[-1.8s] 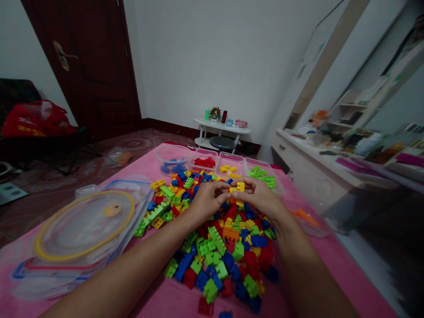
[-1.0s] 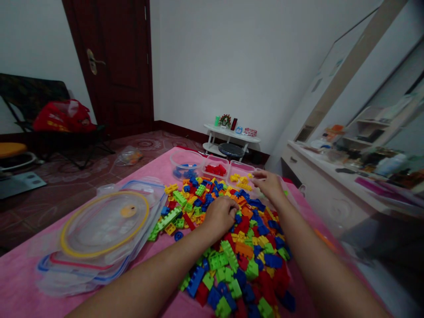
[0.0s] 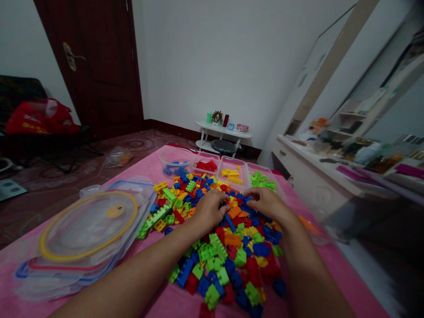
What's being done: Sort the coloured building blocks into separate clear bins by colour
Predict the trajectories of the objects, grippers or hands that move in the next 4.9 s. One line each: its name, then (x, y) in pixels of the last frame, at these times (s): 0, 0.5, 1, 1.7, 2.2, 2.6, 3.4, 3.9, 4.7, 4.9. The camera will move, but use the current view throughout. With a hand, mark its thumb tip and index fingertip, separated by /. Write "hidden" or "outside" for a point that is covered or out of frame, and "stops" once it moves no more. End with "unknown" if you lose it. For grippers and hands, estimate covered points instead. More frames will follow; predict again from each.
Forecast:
long blue block: (230, 222) hidden hidden (228, 194) (213, 175) (176, 158) (174, 162) stops
left hand: (229, 207)/(230, 201) (229, 219)/(233, 217) (229, 223)/(234, 226) (224, 186)/(228, 190) (216, 168)/(219, 171) (189, 144)/(186, 141) (185, 182)/(190, 180) (185, 185)/(190, 183) (185, 182)/(184, 185) (185, 180)/(189, 179)
right hand: (250, 204)/(244, 199) (246, 211)/(241, 203) (242, 209)/(242, 204) (237, 190)/(235, 185) (234, 183)/(232, 178) (234, 183)/(231, 180) (229, 187)/(225, 186) (229, 188)/(224, 188) stops

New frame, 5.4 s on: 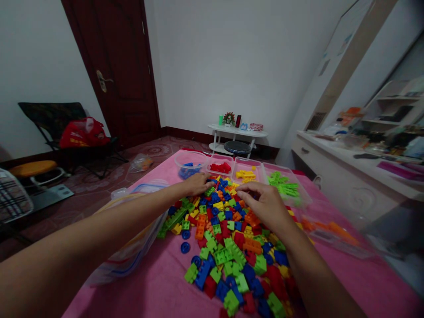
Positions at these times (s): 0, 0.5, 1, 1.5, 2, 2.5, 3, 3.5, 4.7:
stack of clear plastic lids: (127, 237) (127, 237) (127, 237) (127, 237) (127, 237) (127, 237) (127, 237) (127, 237) (115, 232)
long green block: (176, 217) (176, 217) (176, 217) (176, 217) (176, 217) (176, 217) (171, 229) (161, 254) hidden
long orange block: (201, 226) (201, 226) (201, 226) (194, 234) (192, 244) (192, 244) (192, 244) hidden hidden
left hand: (213, 181)/(213, 179) (214, 183)/(211, 186) (217, 180)/(213, 183) (225, 190)/(220, 191) (197, 188)/(196, 182) (200, 194)/(194, 193) (209, 194)/(205, 190) (195, 197)/(198, 187) (165, 191)/(168, 187)
right hand: (240, 192)/(235, 193) (239, 192)/(233, 193) (238, 193)/(232, 193) (239, 194)/(232, 193) (241, 192)/(235, 192) (241, 193)/(234, 193) (239, 193)/(234, 193) (203, 222)/(198, 218) (159, 224)/(173, 192)

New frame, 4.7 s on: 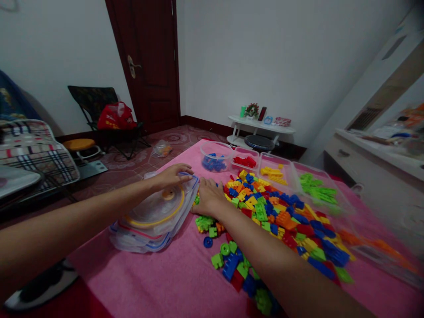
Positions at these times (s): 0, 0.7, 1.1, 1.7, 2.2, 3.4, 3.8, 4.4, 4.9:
small green block: hidden hidden hidden hidden hidden hidden (283, 216) (281, 199) (318, 176)
long yellow block: hidden hidden hidden hidden hidden (270, 202) (252, 188) (247, 182) (249, 186)
left hand: (193, 178)/(194, 175) (195, 180)/(195, 178) (195, 181)/(195, 179) (195, 182)/(195, 178) (195, 183)/(195, 176) (286, 214)/(280, 194) (270, 190)/(268, 184) (262, 180)/(263, 178) (265, 184)/(263, 181)
right hand: (187, 208)/(199, 180) (193, 199)/(200, 191) (205, 198)/(204, 194) (205, 194)/(206, 189) (219, 199)/(218, 192) (282, 203)/(278, 200) (278, 224)/(278, 212) (274, 199)/(272, 203) (318, 172)/(323, 174)

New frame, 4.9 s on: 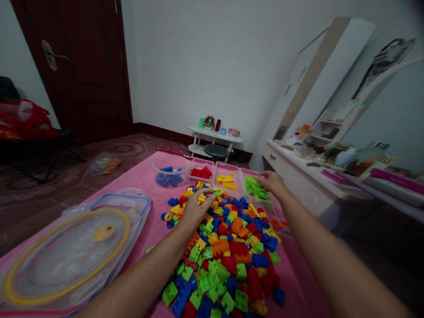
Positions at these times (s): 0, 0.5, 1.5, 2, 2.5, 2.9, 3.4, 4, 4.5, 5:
long yellow block: (202, 199) (210, 206) (222, 196) (220, 195) (221, 195) (244, 173) hidden hidden hidden hidden
wide orange block: (220, 246) (220, 246) (220, 246) (220, 246) (220, 246) (220, 246) (220, 246) (227, 255) (261, 211) hidden
left hand: (215, 195)/(215, 192) (209, 189)/(215, 188) (214, 193)/(218, 190) (219, 199)/(218, 192) (218, 198)/(220, 193) (214, 194)/(217, 192) (216, 197)/(219, 197) stops
right hand: (254, 176)/(258, 177) (227, 205)/(222, 197) (217, 201)/(218, 192) (222, 201)/(223, 193) (223, 200)/(222, 194) (239, 171)/(242, 170) (243, 212)/(236, 208) (229, 262)/(224, 252) (265, 218)/(261, 214) (273, 204)/(266, 199)

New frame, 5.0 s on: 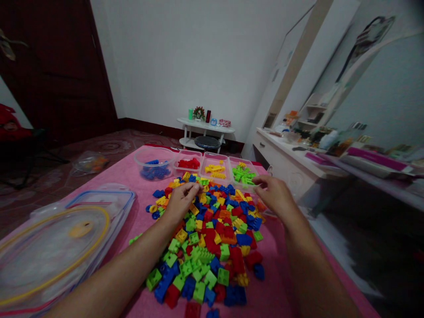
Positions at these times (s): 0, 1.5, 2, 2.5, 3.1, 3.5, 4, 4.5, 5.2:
yellow block: hidden hidden (220, 199) (200, 206) (213, 173) hidden hidden hidden hidden
left hand: (200, 186)/(204, 189) (204, 199)/(207, 195) (199, 188)/(202, 186) (200, 186)/(200, 181) (197, 187)/(200, 181) (196, 186)/(201, 183) (171, 171)/(188, 173) (200, 208)/(199, 203) (203, 184)/(205, 185)

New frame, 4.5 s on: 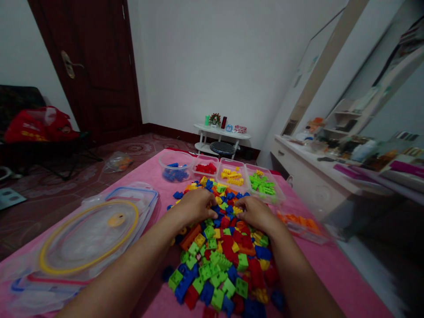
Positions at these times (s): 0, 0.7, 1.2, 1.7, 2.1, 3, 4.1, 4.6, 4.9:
joined yellow blocks: hidden (224, 192) (224, 193) (227, 189) (222, 193) (224, 195) (244, 174) hidden hidden
left hand: (218, 213)/(218, 208) (223, 190)/(224, 191) (227, 192)/(221, 193) (224, 188)/(222, 187) (221, 191)/(223, 191) (225, 192)/(222, 196) (207, 182)/(210, 179) (205, 188)/(210, 185) (209, 193)/(215, 190)

